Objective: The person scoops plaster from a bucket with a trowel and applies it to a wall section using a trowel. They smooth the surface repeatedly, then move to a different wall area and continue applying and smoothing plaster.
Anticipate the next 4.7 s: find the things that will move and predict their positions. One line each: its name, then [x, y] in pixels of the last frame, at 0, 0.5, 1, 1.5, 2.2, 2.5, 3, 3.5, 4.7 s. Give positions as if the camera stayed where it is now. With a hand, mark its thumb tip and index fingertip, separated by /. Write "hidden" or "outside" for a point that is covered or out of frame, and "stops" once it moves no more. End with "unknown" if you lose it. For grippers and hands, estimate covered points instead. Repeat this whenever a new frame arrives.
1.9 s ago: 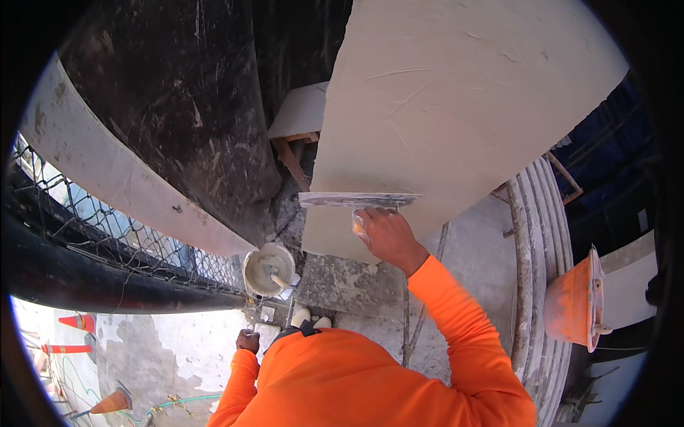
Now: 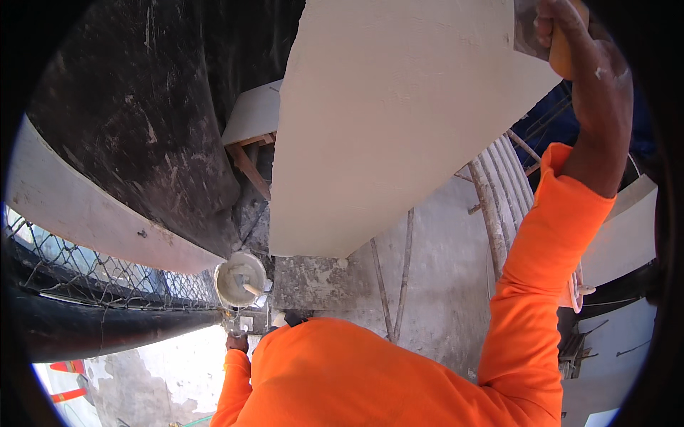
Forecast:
rectangular finishing trowel: [540, 30] [386, 212] [398, 181] [447, 91] [537, 145] [489, 157] [501, 173] [451, 186] [458, 163]
left hand: [244, 333]/[238, 334] [233, 336]/[227, 335] [239, 335]/[233, 335] [243, 313]/[235, 312] [235, 331]/[229, 331] [237, 337]/[231, 336] [238, 343]/[231, 341] [234, 348]/[228, 346] [238, 337]/[232, 334]
right hand: outside/[541, 2] [383, 239]/[386, 224] [398, 211]/[402, 194] [446, 142]/[456, 118] [533, 154]/[525, 155] [486, 168]/[478, 168] [468, 201]/[471, 203] [433, 204]/[438, 202] [446, 189]/[444, 185]

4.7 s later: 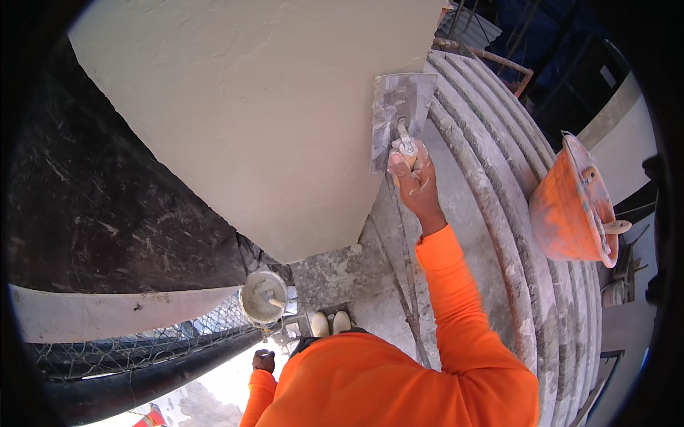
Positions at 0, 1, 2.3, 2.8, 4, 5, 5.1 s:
rectangular finishing trowel: [400, 117] [365, 169] [427, 18] [317, 242] [351, 322] [357, 321] [362, 323]
left hand: [273, 352]/[267, 351] [280, 344]/[275, 345] [280, 337]/[272, 332] [285, 345]/[278, 343] [262, 320]/[264, 322] [252, 302]/[255, 301] [256, 302]/[258, 301]
right hand: [395, 156]/[396, 150] [374, 199]/[370, 183] [427, 77]/[440, 62] [338, 254]/[314, 237] [355, 316]/[357, 320] [361, 324]/[363, 325] [366, 324]/[368, 327]

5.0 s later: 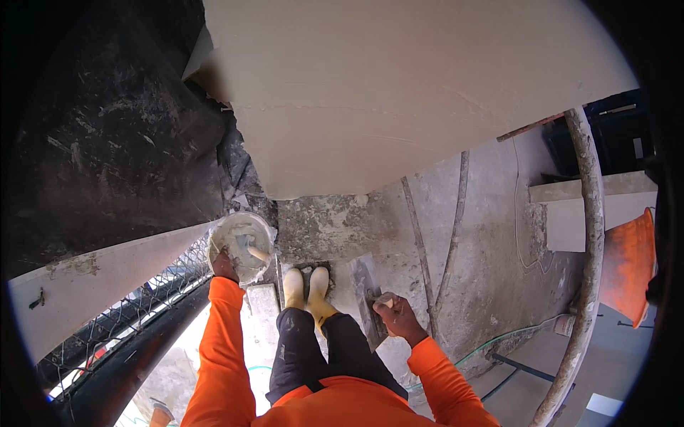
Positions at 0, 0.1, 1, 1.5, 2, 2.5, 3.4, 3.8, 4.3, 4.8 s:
rectangular finishing trowel: [369, 301] [379, 307] [549, 424] outside outside hidden hidden [588, 378] [585, 354] hidden
orange bucket of plaster: [242, 248] [245, 254] hidden [593, 410] [592, 380] [591, 402] stops
small wooden-handled scooping trowel: [252, 249] [252, 249] [252, 249] [252, 249] [252, 249] [252, 249] [252, 249] [252, 249] [252, 249] [596, 418]
right hand: [375, 306]/[375, 307] [385, 310]/[384, 312] outside outside outside unknown

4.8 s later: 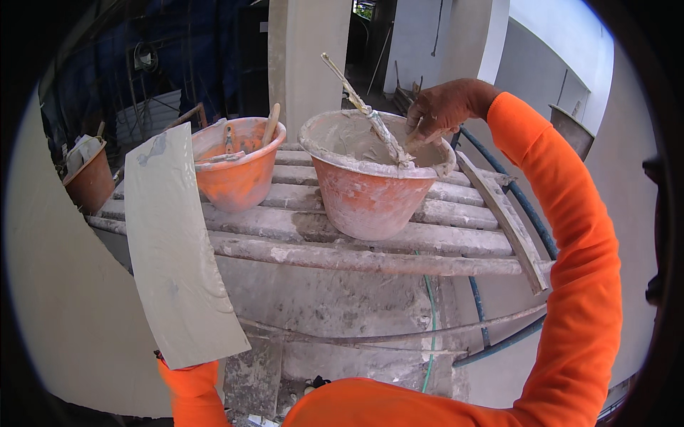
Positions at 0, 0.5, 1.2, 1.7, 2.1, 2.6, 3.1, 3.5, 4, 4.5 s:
rectangular finishing trowel: [180, 251] [314, 106] [308, 110] [331, 89] [331, 61] [361, 71] [352, 59] [346, 71] [332, 92] [343, 83]
small wooden-handled scooping trowel: [417, 144] [476, 130] [483, 125] [475, 119] [490, 163] [512, 118] [484, 160] [461, 176] [475, 132] [483, 135]
left hand: [161, 267]/[199, 252] [249, 106]/[280, 106] [304, 112]/[330, 138] [347, 107]/[354, 125] [337, 80]/[356, 97] [371, 93]/[390, 110] [360, 78]/[380, 97] [338, 88]/[348, 106] [325, 100]/[334, 124] [335, 70]/[356, 102]
right hand: [422, 145]/[417, 135] [504, 154]/[504, 142] [497, 158]/[475, 156] [469, 153]/[446, 143] [505, 200]/[485, 197] [475, 181]/[486, 150] [466, 226]/[477, 196] [453, 252]/[475, 211] [450, 189]/[459, 162] [447, 209]/[458, 170]

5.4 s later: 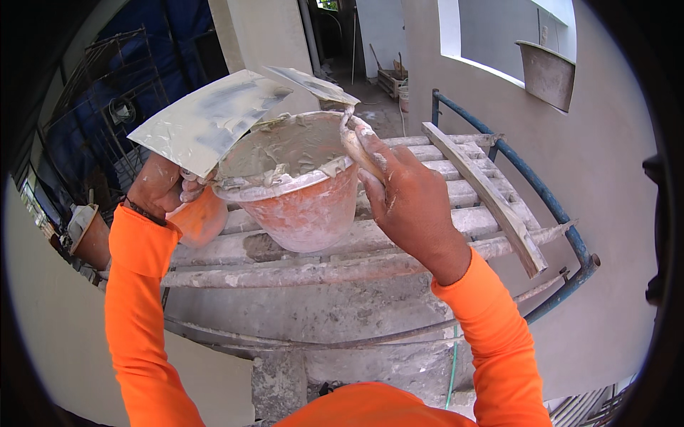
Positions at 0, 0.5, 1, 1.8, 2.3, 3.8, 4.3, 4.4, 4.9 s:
rectangular finishing trowel: [212, 121] [213, 101] [230, 96] [200, 138] [196, 141] [176, 142] [166, 149] [170, 159] [192, 155]
small wooden-handled scooping trowel: [340, 107] [319, 111] [334, 114] [314, 104] [319, 107] [345, 118] [354, 110] [357, 112] [329, 101]
left hand: [189, 122]/[219, 135] [199, 94]/[238, 112] [222, 96]/[229, 116] [159, 153]/[196, 133] [169, 148]/[219, 152] [146, 151]/[197, 148] [139, 154]/[186, 147] [139, 163]/[182, 153] [153, 174]/[192, 161]
right hand: [371, 180]/[371, 139] [370, 189]/[355, 141] [360, 211]/[360, 154] [335, 177]/[342, 137] [393, 139]/[342, 147] [369, 185]/[377, 147] [384, 170]/[387, 135] [383, 170]/[389, 132] [381, 181]/[373, 137]

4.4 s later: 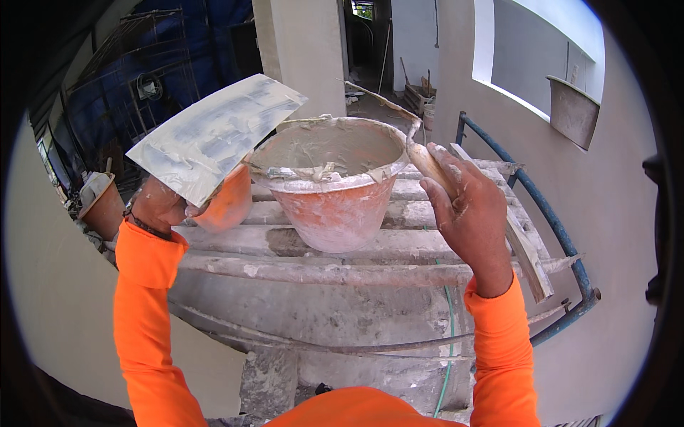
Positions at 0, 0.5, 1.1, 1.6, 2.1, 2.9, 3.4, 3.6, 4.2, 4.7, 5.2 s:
rectangular finishing trowel: [217, 137] [244, 137] [239, 95] [236, 82] [207, 119] [301, 144] [296, 148] stops
orange bucket of plaster: [330, 184] [330, 184] [330, 184] [330, 184] [330, 184] [330, 184] [330, 184] [334, 183] [332, 169] [179, 99] [133, 133]
small wooden-handled scooping trowel: [408, 126] [384, 111] [330, 123] [381, 109] [373, 137] [390, 148] stops
left hand: [182, 135]/[227, 134] [196, 149]/[240, 143] [273, 91]/[296, 113] [220, 81]/[225, 81] [199, 112]/[198, 88] [300, 118]/[297, 99] [212, 155]/[241, 172] [218, 143]/[258, 161] [196, 103]/[222, 119] [81, 56]/[92, 58] [75, 122]/[82, 121]
right hand: [424, 183]/[434, 149] [419, 194]/[420, 152] [383, 218]/[376, 169] [429, 137]/[430, 108] [390, 106]/[397, 93] [443, 142]/[439, 138] [427, 132]/[411, 147] [420, 130]/[407, 141] [426, 98]/[416, 101] outside/[253, 7] [167, 64]/[169, 65]

